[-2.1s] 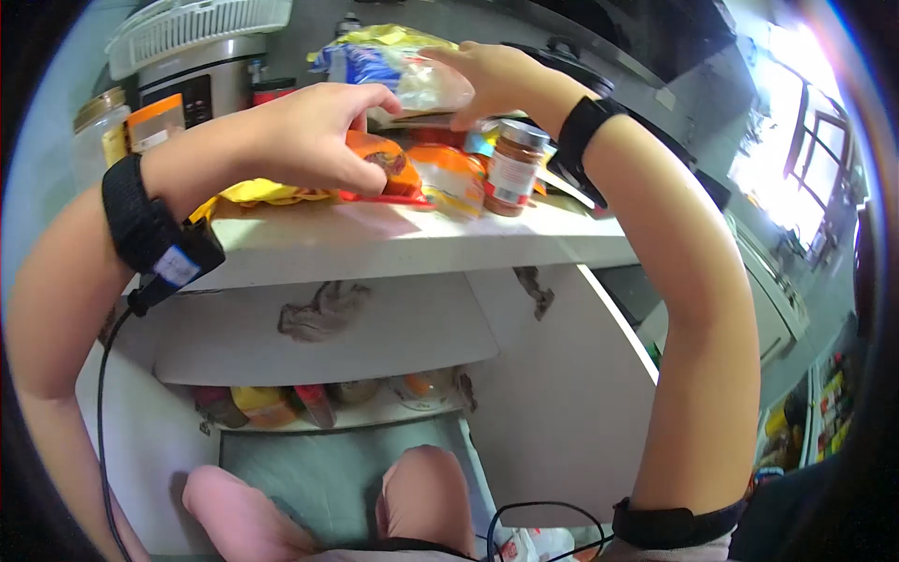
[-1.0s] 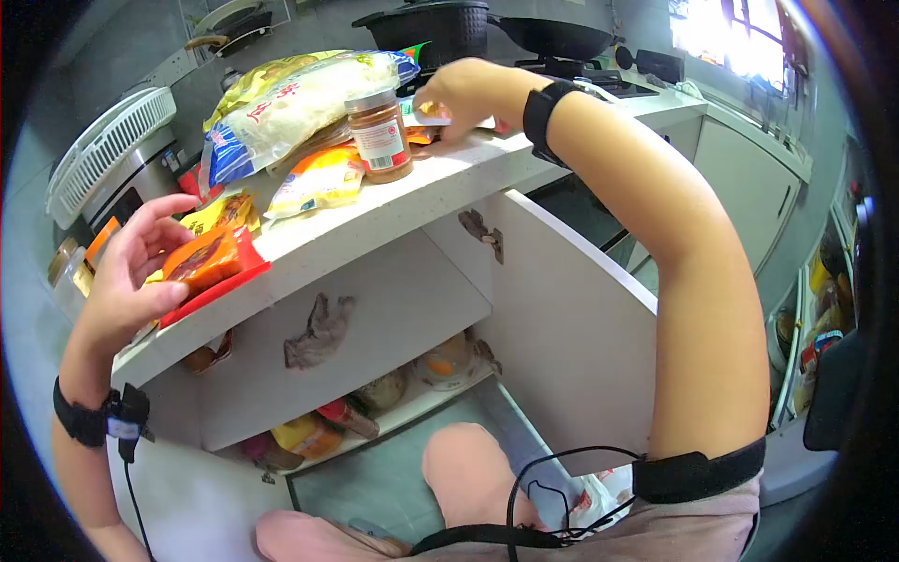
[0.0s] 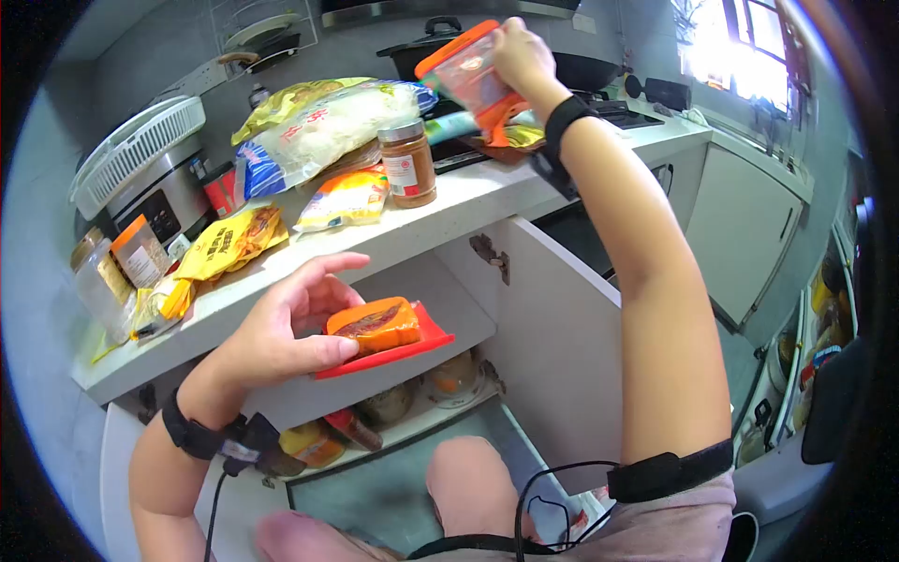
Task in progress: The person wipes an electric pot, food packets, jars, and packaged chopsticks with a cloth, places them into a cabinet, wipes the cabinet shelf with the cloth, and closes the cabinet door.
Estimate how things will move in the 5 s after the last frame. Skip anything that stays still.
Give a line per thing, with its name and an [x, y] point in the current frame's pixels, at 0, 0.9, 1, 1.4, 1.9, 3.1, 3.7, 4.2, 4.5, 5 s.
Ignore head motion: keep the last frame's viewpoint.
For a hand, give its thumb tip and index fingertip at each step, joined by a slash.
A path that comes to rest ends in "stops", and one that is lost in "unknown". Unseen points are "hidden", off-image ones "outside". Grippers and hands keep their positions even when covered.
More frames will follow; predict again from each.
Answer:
red and orange seasoning packet: [379, 332] [269, 481] [264, 478] [235, 444] [227, 440] [279, 455] [273, 457] [231, 425] [198, 337] hidden
clear pouch with orange ends: [472, 79] [371, 351] [389, 347] [378, 349] stops
white cloth with pink trim: [329, 345] [329, 345] [329, 345] [323, 343] [262, 466] [325, 417] [289, 417] [294, 393] [297, 379] [297, 379]
left hand: [353, 348]/[363, 261] [242, 471]/[267, 459] [235, 466]/[257, 455] [214, 442]/[225, 424] [232, 446]/[232, 431] [273, 457]/[281, 447] [274, 462]/[271, 440] [228, 432]/[237, 433] [239, 433]/[243, 433] [233, 433]/[235, 432]
right hand: [494, 26]/[504, 28] [371, 318]/[373, 324] [378, 317]/[385, 315] [307, 364]/[304, 345] [235, 453]/[221, 445] [287, 433]/[289, 421] [259, 430]/[256, 422] [224, 415]/[226, 398] [188, 329]/[190, 328] [203, 320]/[201, 305]

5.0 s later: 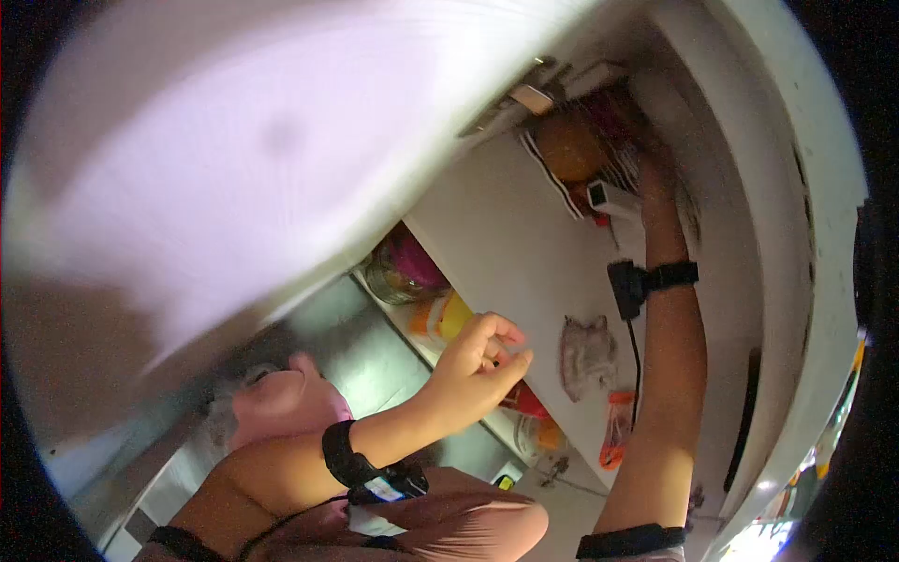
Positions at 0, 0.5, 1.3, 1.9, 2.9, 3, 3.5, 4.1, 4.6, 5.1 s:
clear pouch with orange ends: [615, 429] [617, 428] [533, 379] [567, 395] [562, 397] [572, 393] [691, 240] [669, 135] [671, 133] hidden
white cloth with pink trim: [587, 355] [587, 355] [589, 354] [560, 324] [602, 328] [631, 313] [591, 354] stops
left hand: [529, 357]/[518, 339] [559, 404]/[556, 396] [492, 325]/[565, 336] [573, 415]/[572, 369] [558, 429]/[567, 382] [562, 429]/[570, 378] [549, 378]/[536, 338] [533, 384]/[525, 348] [547, 394]/[541, 367] [572, 409]/[559, 416]
right hand: [623, 138]/[635, 123] [609, 425]/[630, 408] [596, 359]/[612, 339] [598, 409]/[569, 363] [605, 371]/[610, 349] [621, 362]/[628, 344] [682, 250]/[683, 220] [663, 117]/[669, 113] [661, 146]/[676, 140] [546, 441]/[583, 419]

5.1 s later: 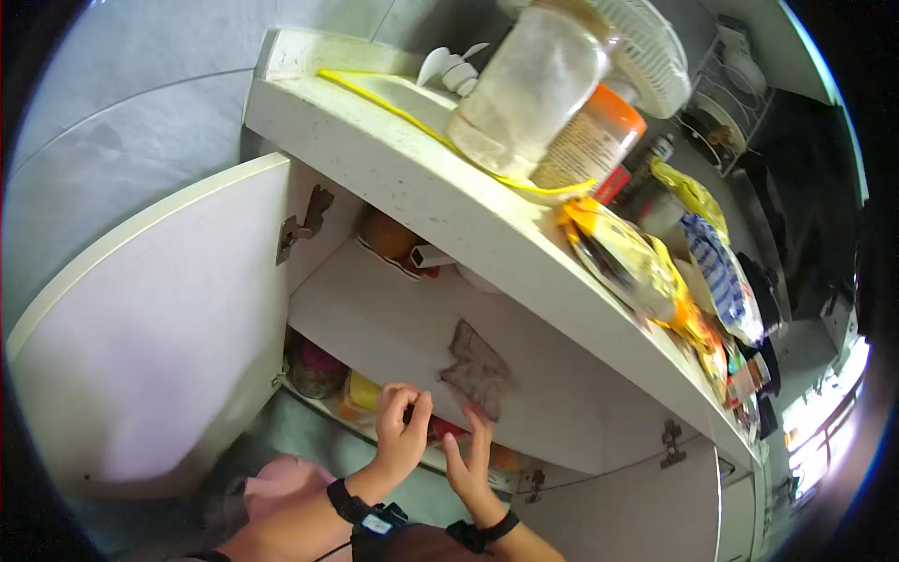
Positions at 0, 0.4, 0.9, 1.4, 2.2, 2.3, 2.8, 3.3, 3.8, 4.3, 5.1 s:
white cloth with pink trim: [476, 370] [476, 370] [476, 370] [476, 370] [568, 549] [553, 561] [546, 525] [546, 483] [539, 496] [545, 505] [524, 494]
large clear jar with gold lid: [531, 87] [531, 87] [543, 82] [693, 161] [460, 528] [459, 550] [475, 543] [478, 509] [477, 511] [481, 547] [483, 516]
left hand: [428, 398]/[423, 406] [464, 385]/[454, 368] [609, 130]/[517, 25] [756, 354]/[712, 77] outside/[458, 535] outside/[475, 541] outside/[486, 517] [474, 536]/[472, 487] [479, 537]/[488, 492] [512, 539]/[510, 513] [494, 535]/[510, 485]
right hand: [444, 437]/[463, 410] [474, 495]/[481, 478] [495, 521]/[499, 504] [493, 501]/[501, 478] [590, 552]/[614, 518] outside/[593, 539] [548, 539]/[549, 497] [563, 494]/[555, 467] [521, 509]/[539, 475] [534, 530]/[540, 496] [530, 493]/[530, 485]

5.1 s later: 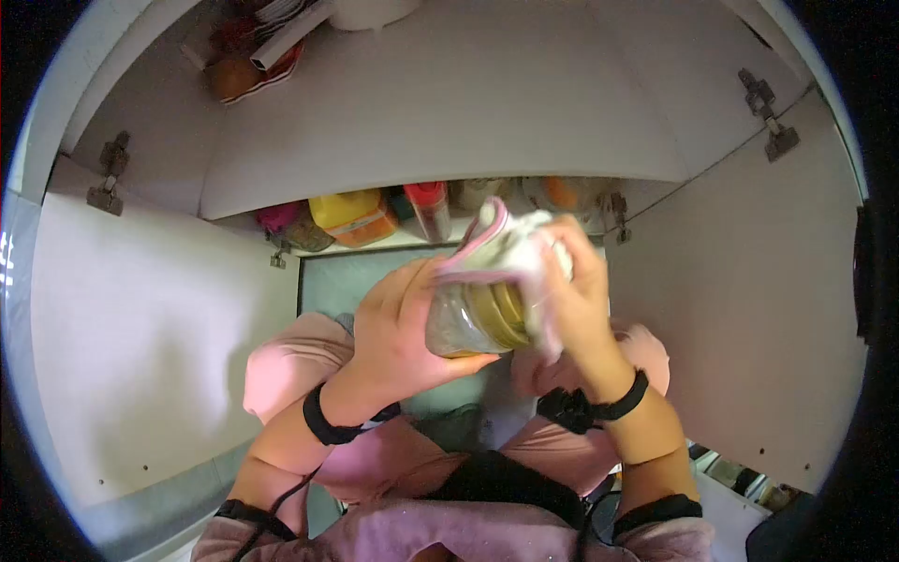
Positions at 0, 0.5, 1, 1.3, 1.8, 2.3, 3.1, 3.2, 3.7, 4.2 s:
white cloth with pink trim: [514, 256] [485, 308] [487, 323] [502, 313] [505, 325] [522, 316] [515, 292] [520, 288] [538, 307] [539, 288]
large clear jar with gold lid: [457, 316] [411, 320] [412, 332] [418, 341] [423, 331] [434, 335] [445, 287] [450, 287] [452, 318] [462, 343]
left hand: [484, 348]/[451, 253] [450, 360]/[435, 272] [436, 370]/[438, 292] [431, 374]/[445, 307] [445, 361]/[451, 305] [445, 362]/[461, 311] [479, 333]/[418, 245] [477, 330]/[418, 245] [458, 377]/[407, 264] [449, 392]/[426, 288]
right hand: [518, 253]/[515, 235] [503, 334]/[489, 249] [497, 324]/[480, 289] [495, 301]/[484, 288] [504, 332]/[487, 292] [511, 298]/[496, 284] [511, 311]/[501, 227] [517, 314]/[511, 222] [538, 307]/[522, 255] [539, 266]/[516, 242]

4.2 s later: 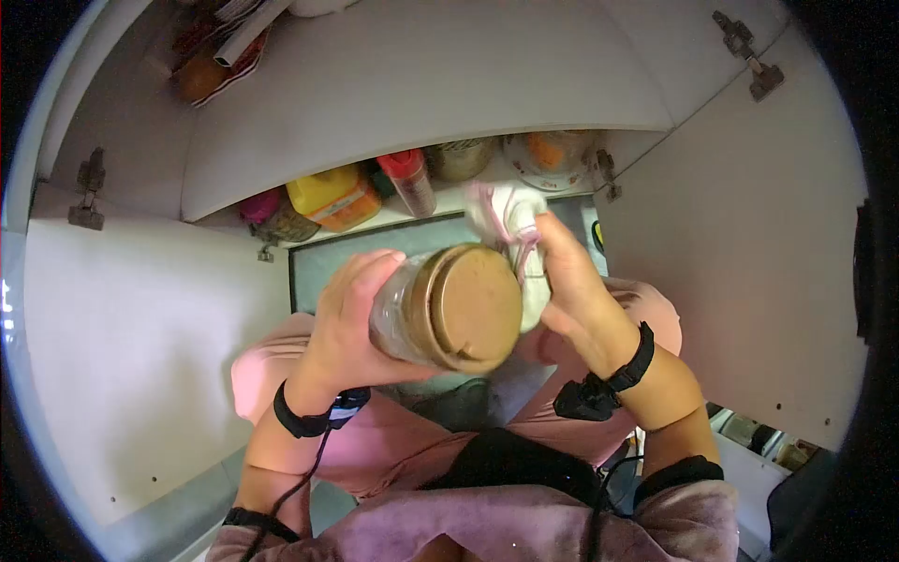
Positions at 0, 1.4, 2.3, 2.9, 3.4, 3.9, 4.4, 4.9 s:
white cloth with pink trim: [517, 239] [491, 310] [428, 239] [438, 259] [447, 292] [520, 317] [549, 294] [621, 299]
large clear jar with gold lid: [444, 309] [409, 331] [400, 233] [326, 201] [461, 345] [362, 235] [447, 299] [472, 327]
left hand: [438, 364]/[397, 252] [429, 370]/[422, 296] [398, 221]/[356, 176] [347, 239]/[296, 206] [504, 523]/[485, 289] [422, 298]/[290, 192] [486, 369]/[342, 256] [505, 397]/[391, 259]
right hand: [518, 219]/[491, 196] [479, 275]/[456, 257] [440, 263]/[456, 170] [461, 206]/[419, 211] [460, 224]/[417, 241] [470, 349]/[495, 250] [509, 284]/[525, 166] [561, 319]/[568, 169]

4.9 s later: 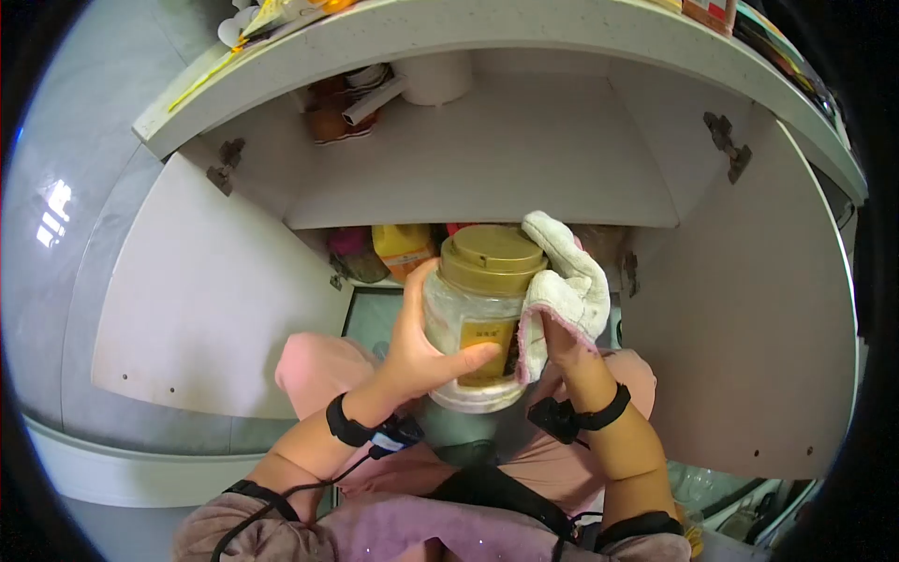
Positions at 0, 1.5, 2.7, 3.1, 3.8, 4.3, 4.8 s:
white cloth with pink trim: [565, 289] [468, 321] [482, 309] [446, 315] [482, 283] [505, 266] [546, 275]
large clear jar with gold lid: [482, 316] [298, 149] stops
grain jar with orange lid: outside outside [180, 21] [399, 333] [416, 306] [490, 349] [488, 273]
left hand: [490, 346]/[444, 252] [313, 143]/[273, 146] unknown
right hand: [523, 288]/[540, 218] [470, 295]/[450, 298] [502, 253]/[454, 272] [452, 310]/[469, 273] [476, 322]/[503, 266] [539, 274]/[527, 258] [532, 260]/[500, 249]

